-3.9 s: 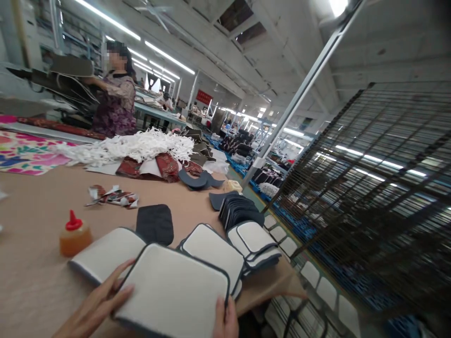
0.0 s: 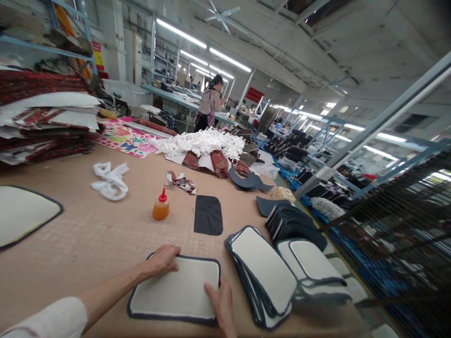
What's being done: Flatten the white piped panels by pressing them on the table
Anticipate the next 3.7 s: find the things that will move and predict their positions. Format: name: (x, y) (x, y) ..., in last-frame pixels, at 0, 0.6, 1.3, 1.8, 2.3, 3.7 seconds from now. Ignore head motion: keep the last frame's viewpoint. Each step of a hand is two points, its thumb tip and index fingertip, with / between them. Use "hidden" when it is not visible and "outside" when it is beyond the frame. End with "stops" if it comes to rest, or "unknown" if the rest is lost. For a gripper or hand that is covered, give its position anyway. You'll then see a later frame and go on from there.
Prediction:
white panel with dark piped edge: (176, 288) (183, 281) (197, 283) (202, 299) (227, 321) (200, 286)
left hand: (176, 267)/(178, 261) (197, 267)/(197, 264) (175, 257)/(183, 258) (183, 264)/(185, 265) (201, 276)/(199, 281) (176, 284)/(175, 282)
right hand: (211, 280)/(212, 275) (216, 281)/(211, 272) (230, 306)/(226, 292) unknown

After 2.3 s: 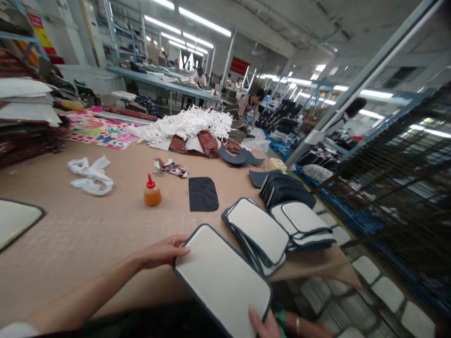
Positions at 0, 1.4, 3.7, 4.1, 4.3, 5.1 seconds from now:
white panel with dark piped edge: (222, 280) (196, 258) (202, 256) stops
left hand: (193, 248)/(194, 252) (173, 259)/(173, 258) (168, 262)/(178, 265) (171, 261)/(180, 265) stops
right hand: (251, 303)/(249, 288) (209, 290)/(204, 266) outside outside outside outside

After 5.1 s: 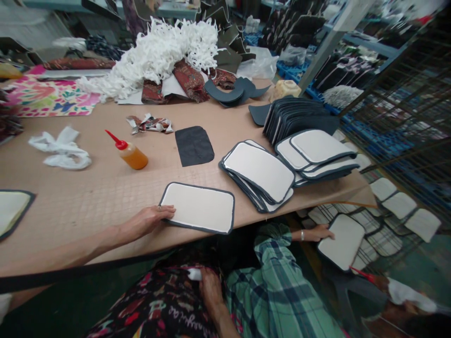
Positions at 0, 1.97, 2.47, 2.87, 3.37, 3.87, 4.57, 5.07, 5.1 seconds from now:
white panel with dark piped edge: (197, 207) (170, 228) (169, 237) (184, 237) (189, 246) (197, 236) (182, 215) (177, 213) (178, 213)
left hand: (164, 218)/(174, 218) (134, 217)/(155, 215) (143, 230)/(160, 227) (161, 213)/(166, 214) (169, 220)/(173, 222) (169, 225)/(178, 212) (157, 212)/(163, 200) (194, 221)/(208, 208) (194, 222)/(208, 208)

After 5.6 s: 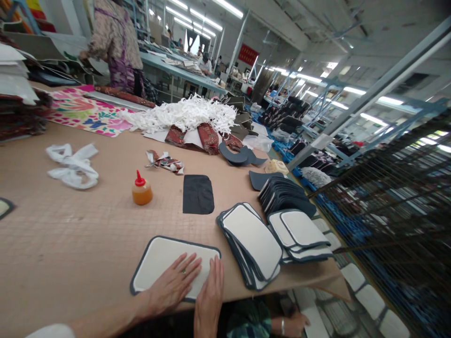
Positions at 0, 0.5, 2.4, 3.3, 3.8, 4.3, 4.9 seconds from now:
white panel with dark piped edge: (176, 269) (176, 269) (251, 240) (233, 247) (203, 261) (184, 264) (192, 249)
stack of white piped panels: (249, 247) (249, 247) (252, 242) (231, 248) (209, 256) (192, 260) (198, 250)
left hand: (184, 284)/(203, 270) (168, 272)/(184, 255) (230, 241)/(219, 241) (223, 246)/(226, 247) (184, 277)/(196, 277) (177, 274)/(193, 245) (182, 266)/(198, 241)
right hand: (208, 281)/(211, 263) (201, 273)/(208, 257) (287, 253)/(290, 247) (251, 236)/(242, 232) (222, 246)/(225, 217) unknown

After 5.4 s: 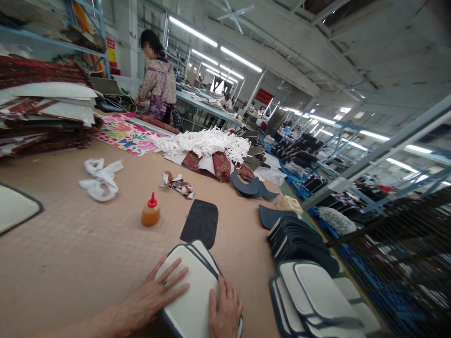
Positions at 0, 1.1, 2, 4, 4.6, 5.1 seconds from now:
white panel with dark piped edge: (192, 293) (192, 293) (192, 293) (208, 288) (199, 292) (201, 291)
stack of white piped panels: (197, 294) (197, 294) (197, 294) (208, 291) (202, 294) (204, 293)
left hand: (162, 300)/(188, 287) (168, 327)/(203, 279) (212, 290)/(224, 271) (217, 302)/(231, 279) (215, 296)/(229, 278) unknown
right hand: (214, 291)/(219, 278) (211, 274)/(216, 262) (207, 283)/(211, 265) (248, 316)/(245, 315) (235, 287)/(247, 275) (218, 280)/(219, 270)

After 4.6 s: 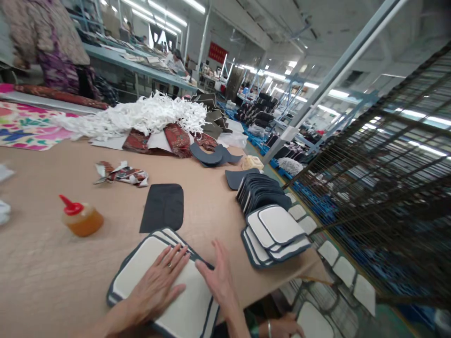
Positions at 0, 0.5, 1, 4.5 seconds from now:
white panel with dark piped edge: (162, 286) (164, 286) (171, 296) outside
stack of white piped panels: (166, 286) (168, 285) (175, 295) outside
right hand: (202, 263)/(215, 245) (182, 265)/(185, 252) (198, 299)/(207, 277) outside

